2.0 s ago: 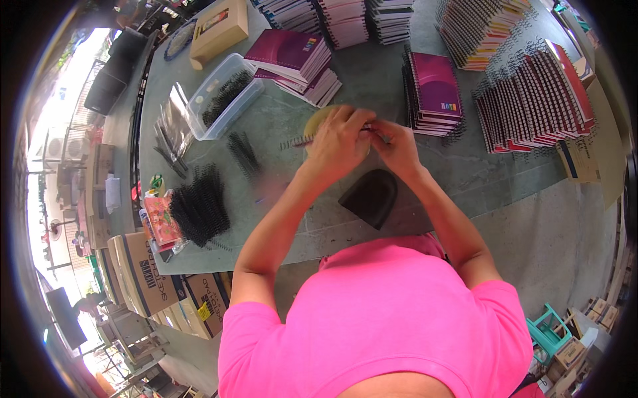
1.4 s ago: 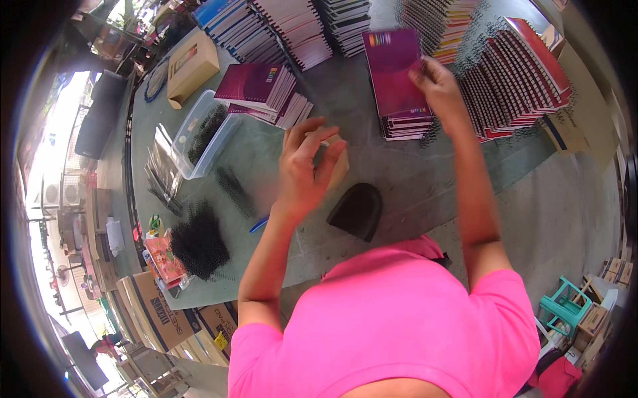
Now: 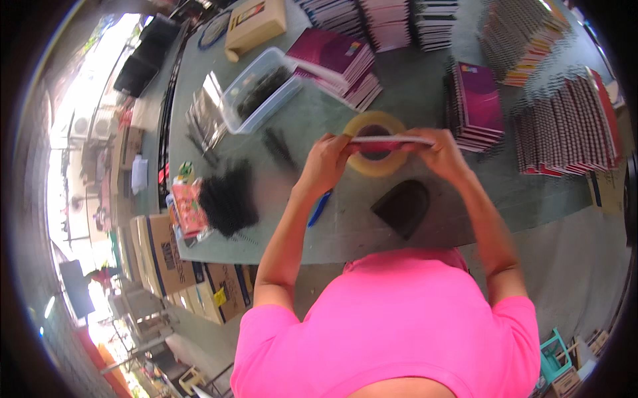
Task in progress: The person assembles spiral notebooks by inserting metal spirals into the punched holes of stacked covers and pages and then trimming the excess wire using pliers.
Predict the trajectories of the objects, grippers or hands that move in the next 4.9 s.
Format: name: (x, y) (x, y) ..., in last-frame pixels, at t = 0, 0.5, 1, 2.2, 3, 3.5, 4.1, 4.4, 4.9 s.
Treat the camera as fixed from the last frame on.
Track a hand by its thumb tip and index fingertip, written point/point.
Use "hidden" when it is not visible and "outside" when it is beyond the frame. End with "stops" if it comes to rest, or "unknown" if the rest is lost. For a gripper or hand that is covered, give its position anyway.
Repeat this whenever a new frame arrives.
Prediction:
purple notebook: (389, 142) (386, 136) (378, 134) (381, 133) (380, 135) (379, 134) (372, 146) (375, 146) (378, 143)
black wire spiral: hidden (280, 150) (328, 146) (328, 152) (309, 135) (331, 150) (352, 128) (352, 118) (368, 111)
left hand: (354, 152)/(353, 150) (287, 143)/(278, 140) (342, 145)/(340, 135) (329, 152)/(335, 147) (324, 133)/(310, 138) (338, 148)/(333, 144) (355, 139)/(349, 129) (357, 131)/(353, 125) (415, 167)/(395, 149)
right hand: (404, 153)/(396, 140) (401, 138)/(394, 127) (389, 138)/(380, 127) (356, 140)/(356, 137) (353, 141)/(352, 135) (357, 136)/(350, 130) (363, 131)/(361, 123) (369, 127)/(368, 113) (379, 135)/(373, 113)

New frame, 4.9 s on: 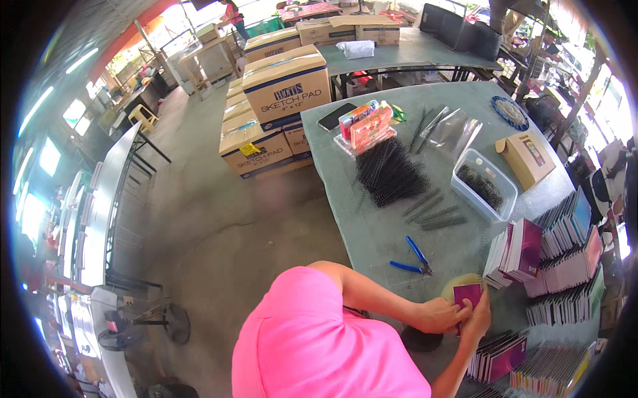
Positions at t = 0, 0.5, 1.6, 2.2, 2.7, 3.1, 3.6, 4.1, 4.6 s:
purple notebook: (469, 302) (474, 307) (473, 305) (469, 305) (473, 305) (469, 303) (467, 301) (530, 358) (513, 358)
black rubber pad: (422, 338) (418, 343) (468, 291) (480, 307) (423, 321) stops
black wire spiral: (484, 287) (481, 293) (470, 279) (468, 287) (473, 295) (470, 295) (471, 293) (527, 349) (513, 346)
left hand: (449, 332)/(460, 314) (419, 346)/(434, 339) (454, 298)/(466, 297) (479, 302)/(492, 300) (473, 297)/(482, 296) (476, 316)/(484, 310) (473, 326)/(480, 329) (515, 294)/(529, 287) (511, 244)/(522, 248)
right hand: (469, 299)/(483, 290) (477, 305)/(483, 304) (469, 310)/(474, 303) (465, 311)/(471, 302) (472, 313)/(481, 304) (465, 319)/(468, 314) (466, 323)/(469, 321) (509, 369)/(522, 364) (496, 352)/(512, 350)

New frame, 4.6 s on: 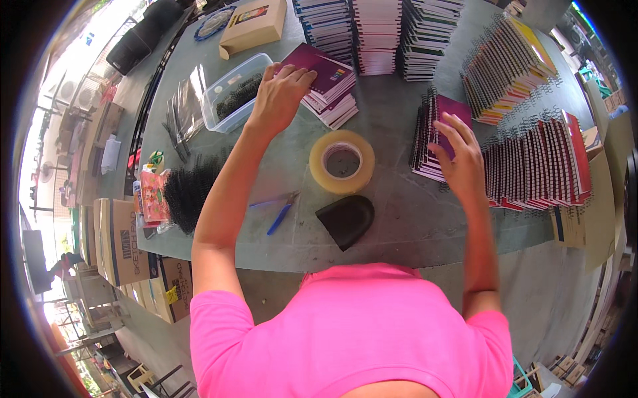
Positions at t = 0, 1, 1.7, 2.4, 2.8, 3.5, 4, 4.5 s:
purple notebook: (317, 69) (343, 154) (345, 164) (346, 161) (342, 153) (349, 152) (347, 155) (349, 151)
blue-handled pliers: (279, 208) (279, 208) (279, 208) (279, 208) (279, 208) (279, 208) (282, 203) (285, 164)
black wire spiral: hidden (256, 154) (262, 141) (267, 150) (286, 159) (284, 158) (261, 152) (284, 152)
left hand: (298, 87)/(311, 72) (340, 168)/(335, 150) (266, 143)/(259, 139) (285, 146)/(287, 139) (304, 158)/(306, 155) (307, 154)/(303, 147) (285, 216)/(287, 193) (287, 182)/(286, 162)
right hand: (430, 144)/(439, 122) (354, 165)/(355, 153) (335, 162)/(331, 155) (333, 158)/(331, 148) (328, 152)/(325, 145) (325, 149)/(324, 142) (322, 147)/(324, 137) (322, 146)/(328, 135)

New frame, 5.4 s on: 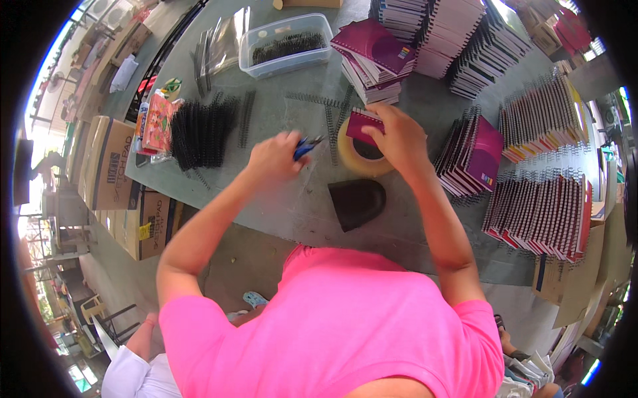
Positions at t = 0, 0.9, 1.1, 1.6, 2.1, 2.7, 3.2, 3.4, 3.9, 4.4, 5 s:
purple notebook: (384, 130) (388, 137) (387, 140) (383, 136) (383, 134) (380, 142) (382, 138) (380, 140) (381, 140) (361, 129) (382, 135)
black rubber pad: (357, 202) (352, 161) (350, 118) (360, 131) (365, 170) (380, 133) (366, 203) stops
blue-handled pliers: (304, 148) (280, 162) stops
black wire spiral: (321, 101) (346, 120) (347, 119) (349, 117) (351, 115) (364, 128) (373, 130) (361, 125) (362, 126) (340, 121) (371, 124)
left hand: (308, 159)/(300, 145) (349, 138)/(356, 118) (350, 119)/(354, 101) (351, 118)/(357, 102) (361, 148)/(370, 136) (380, 130)/(384, 116) (383, 142)/(392, 127) (367, 137)/(375, 126) (375, 140)/(381, 130) (372, 134)/(378, 126) (372, 134)/(384, 125)
right hand: (370, 127)/(373, 113) (394, 147)/(392, 136) (396, 142)/(395, 132) (384, 135)/(383, 126) (386, 135)/(386, 126) (387, 153)/(381, 139) (393, 149)/(393, 133) (441, 260)/(459, 231) unknown

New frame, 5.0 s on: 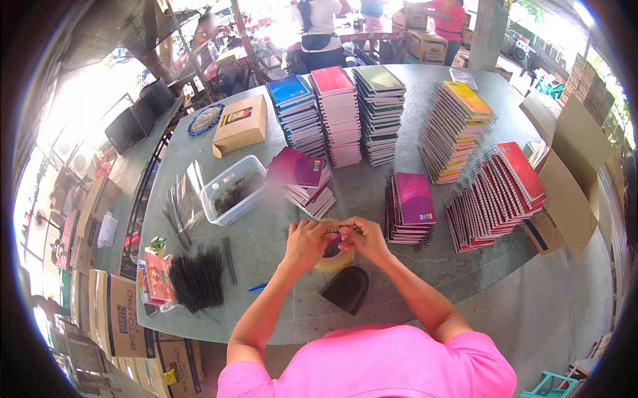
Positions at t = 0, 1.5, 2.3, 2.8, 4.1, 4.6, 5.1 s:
purple notebook: (331, 234) (336, 234) (329, 239) (385, 191) (413, 196) stops
purple notebook: (296, 168) (296, 168) (296, 168) (296, 168) (300, 184) (332, 240) (337, 250)
black wire spiral: (319, 230) (328, 228) (327, 233) (387, 175) (398, 196) stops
left hand: (324, 237)/(329, 226) (339, 231)/(339, 222) (355, 236)/(358, 227) (363, 194)/(360, 176) (324, 201)/(327, 183) (331, 253)/(325, 239) (315, 257)/(310, 244)
right hand: (341, 230)/(337, 227) (352, 233)/(347, 224) (356, 236)/(350, 235) (414, 200)/(411, 193) (358, 207)/(357, 184) (341, 245)/(341, 235) (331, 252)/(330, 242)

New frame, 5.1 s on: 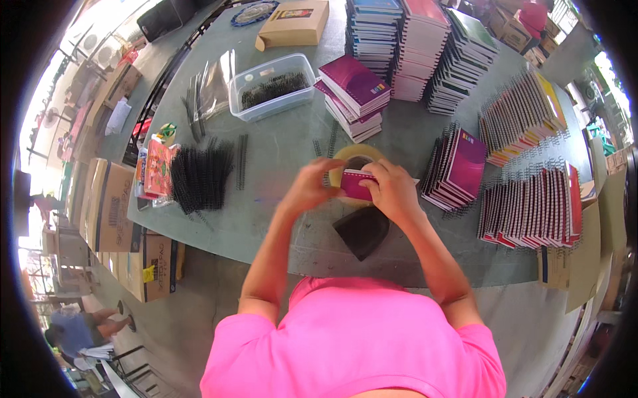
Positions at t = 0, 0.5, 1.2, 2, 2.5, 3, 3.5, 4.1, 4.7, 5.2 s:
purple notebook: (374, 185) (367, 174) (365, 167) (376, 170) (379, 169) (383, 172) (381, 177) (378, 177) (369, 179) (371, 171)
black rubber pad: (362, 231) (362, 231) (362, 231) (362, 231) (362, 231) (362, 231) (362, 231) (362, 231) (367, 231) (324, 166)
black wire spiral: (319, 154) (319, 166) (304, 162) (334, 169) (334, 162) (342, 167) (343, 164) (333, 166) (333, 159) (333, 160)
left hand: (341, 183)/(341, 167) (330, 192)/(315, 190) (309, 167)/(308, 146) (339, 167)/(336, 159) (335, 170)/(330, 158) (350, 173)/(343, 169) (343, 164)/(341, 160) (329, 172)/(325, 161) (360, 232)/(362, 213) (328, 174)/(332, 158)
right hand: (362, 184)/(366, 172) (356, 174)/(358, 164) (350, 162)/(350, 155) (345, 173)/(350, 163) (356, 165)/(354, 149) (361, 169)/(356, 154) (355, 172)/(353, 163) (344, 171)/(349, 164) (371, 175)/(378, 166) (373, 176)/(372, 164)

